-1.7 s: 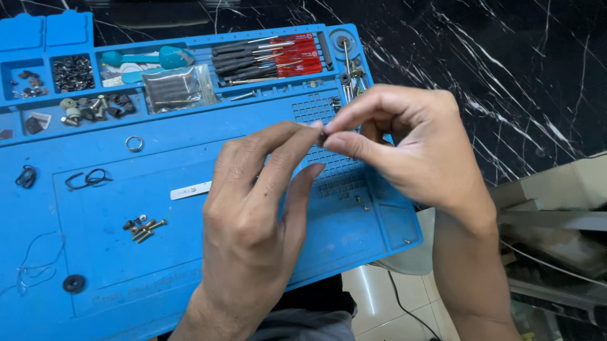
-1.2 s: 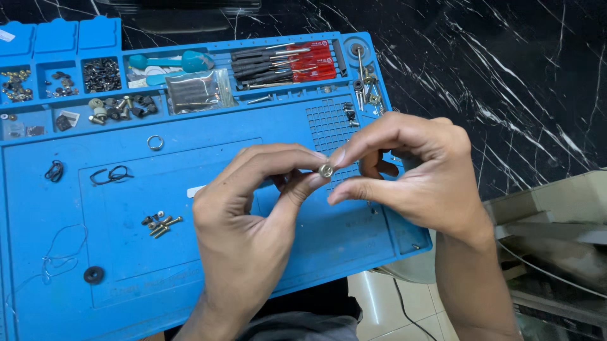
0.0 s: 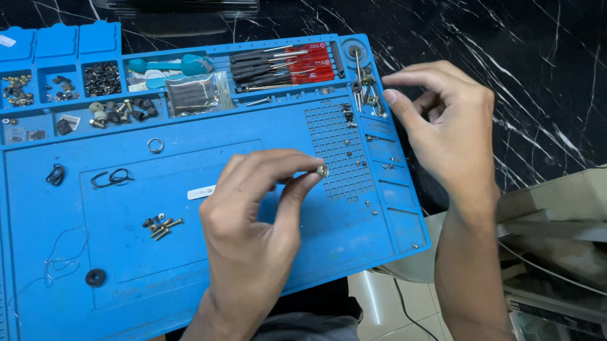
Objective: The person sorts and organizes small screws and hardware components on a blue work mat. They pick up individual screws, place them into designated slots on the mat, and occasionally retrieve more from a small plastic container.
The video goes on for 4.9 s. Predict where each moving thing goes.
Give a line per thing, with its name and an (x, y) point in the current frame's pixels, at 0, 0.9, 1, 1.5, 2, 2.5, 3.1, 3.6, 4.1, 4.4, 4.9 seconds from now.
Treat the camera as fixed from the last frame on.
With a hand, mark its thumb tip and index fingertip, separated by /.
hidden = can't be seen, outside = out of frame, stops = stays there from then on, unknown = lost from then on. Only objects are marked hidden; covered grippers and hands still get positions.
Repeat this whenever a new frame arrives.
small round metal bushing: (322, 170) (312, 207) (322, 193) (372, 110) hidden hidden hidden hidden hidden hidden hidden
small brass fitting: hidden (376, 90) (380, 88) (405, 94) (383, 92) hidden hidden hidden hidden hidden hidden
left hand: (315, 171)/(320, 167) (304, 214)/(314, 202) (318, 200)/(327, 185) (365, 120)/(358, 107) (353, 91)/(354, 80) (371, 102)/(369, 88) (376, 91)/(366, 85) (325, 86)/(338, 80) (311, 95)/(318, 89) (316, 103)/(325, 100) (323, 111)/(332, 110)
right hand: (386, 91)/(384, 81) (379, 95)/(375, 91) (383, 91)/(379, 85) (415, 92)/(395, 103) (383, 95)/(382, 88) (391, 92)/(387, 86) (386, 101)/(381, 97) (374, 117)/(375, 112) (379, 119)/(375, 114) stops

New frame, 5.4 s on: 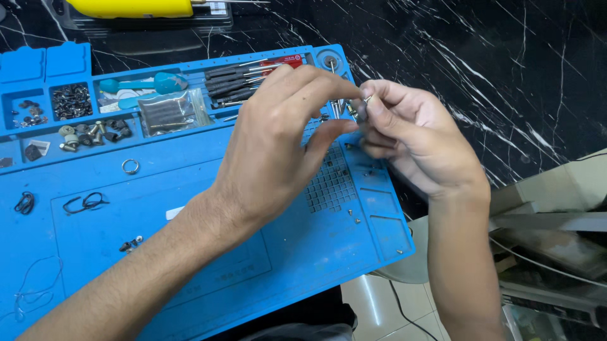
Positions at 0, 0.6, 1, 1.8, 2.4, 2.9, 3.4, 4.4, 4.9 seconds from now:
tiny screw: (366, 99) (364, 123) (359, 127) hidden hidden hidden hidden hidden hidden
left hand: (355, 122)/(356, 95) (358, 116)/(364, 116) (351, 123)/(356, 125) (198, 204)/(185, 208) (45, 51)/(36, 28) outside outside outside unknown
right hand: (368, 106)/(360, 103) (367, 128)/(339, 128) (363, 132)/(353, 135) (236, 175)/(237, 184) outside/(98, 18) outside outside outside outside

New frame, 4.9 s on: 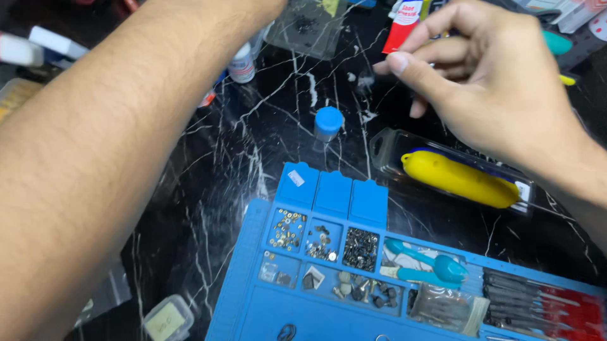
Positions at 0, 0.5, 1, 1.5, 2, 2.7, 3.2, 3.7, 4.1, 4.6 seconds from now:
small clear plastic box with yellow label: (168, 319) (168, 319) (165, 308) hidden hidden hidden (255, 28) stops
right hand: (391, 62)/(408, 59) outside (180, 318)/(160, 325) (282, 54)/(290, 35) (258, 43)/(267, 40) (265, 73)/(272, 68) (304, 47)/(309, 43) (312, 44)/(316, 41) (316, 45)/(321, 44) (294, 43)/(298, 43)

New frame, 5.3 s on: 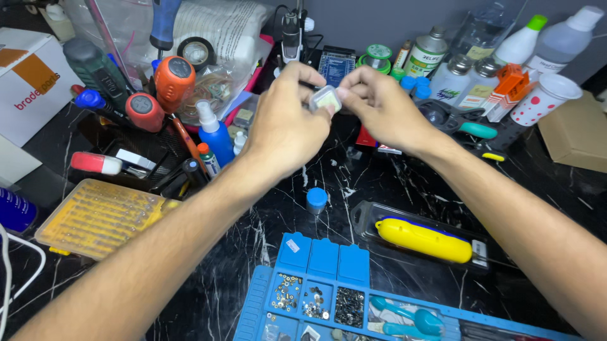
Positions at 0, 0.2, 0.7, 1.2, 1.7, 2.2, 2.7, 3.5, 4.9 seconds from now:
small labeled plastic box of screws: (325, 100) (349, 139) (414, 204) (395, 208) (416, 221) (424, 219) (425, 224) (409, 219) (420, 236)
left hand: (333, 103)/(325, 85) (361, 147)/(370, 122) (414, 219)/(424, 187) (386, 216)/(397, 212) (415, 238)/(419, 236) (406, 229)/(423, 229) (429, 212)/(426, 218) (410, 191)/(423, 201) (412, 205)/(425, 246)
right hand: (339, 93)/(338, 95) (382, 118)/(371, 126) (421, 185)/(419, 187) (440, 196)/(453, 202) (425, 228)/(421, 255) (427, 233)/(404, 250) (430, 235)/(424, 261) (450, 258)/(430, 243) (438, 229)/(444, 179)

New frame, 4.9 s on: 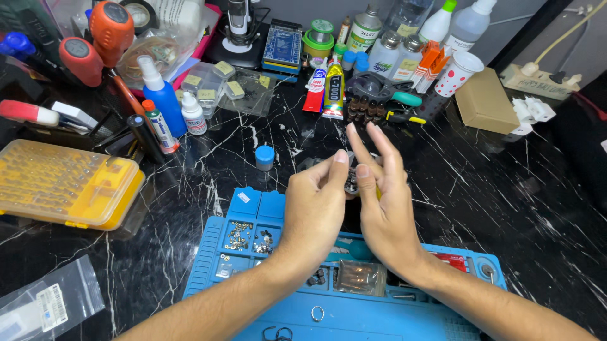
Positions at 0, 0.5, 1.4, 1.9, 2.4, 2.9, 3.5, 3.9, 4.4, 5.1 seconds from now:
small labeled plastic box of screws: (351, 178) (355, 166) (348, 157) (344, 159) (347, 157) (350, 166) (345, 166) (348, 166) (350, 172) (342, 168)
left hand: (344, 153)/(355, 186) (346, 145)/(366, 154) (355, 156)/(348, 138) (354, 160)/(343, 139) (354, 158)/(345, 137) (361, 176)/(354, 149) (351, 162)/(347, 151) (346, 141)/(355, 152) (350, 151)/(358, 155) (350, 166)/(336, 145)
right hand: (361, 167)/(367, 128) (401, 145)/(387, 125) (366, 161)/(356, 150) (360, 166)/(353, 165) (362, 165)/(360, 157) (363, 164)/(345, 163) (355, 165)/(337, 164) (359, 169)/(352, 168) (354, 174)/(351, 172) (352, 168)/(336, 167)

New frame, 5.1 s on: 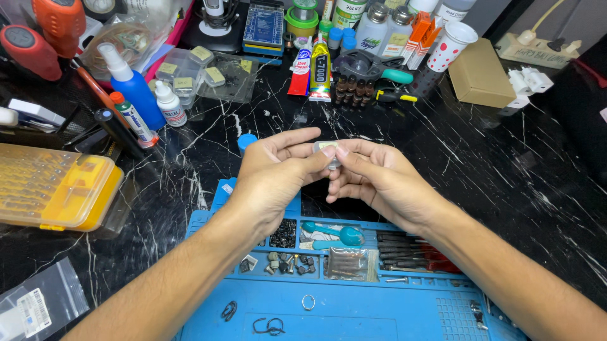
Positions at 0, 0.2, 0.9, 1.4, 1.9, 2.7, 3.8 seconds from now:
small labeled plastic box of screws: (327, 153) (327, 152) (234, 44) hidden hidden (226, 64) (201, 59)
left hand: (335, 151)/(321, 130) (334, 148)/(339, 148) (177, 44)/(192, 44) (139, 30)/(170, 36) (150, 33)/(176, 49) (173, 67)/(188, 70) (156, 55)/(175, 60)
right hand: (338, 153)/(322, 153) (337, 150)/(324, 149) (235, 38)/(239, 46) (179, 46)/(187, 46) (193, 50)/(192, 44) (221, 68)/(227, 62) (206, 71)/(213, 60)

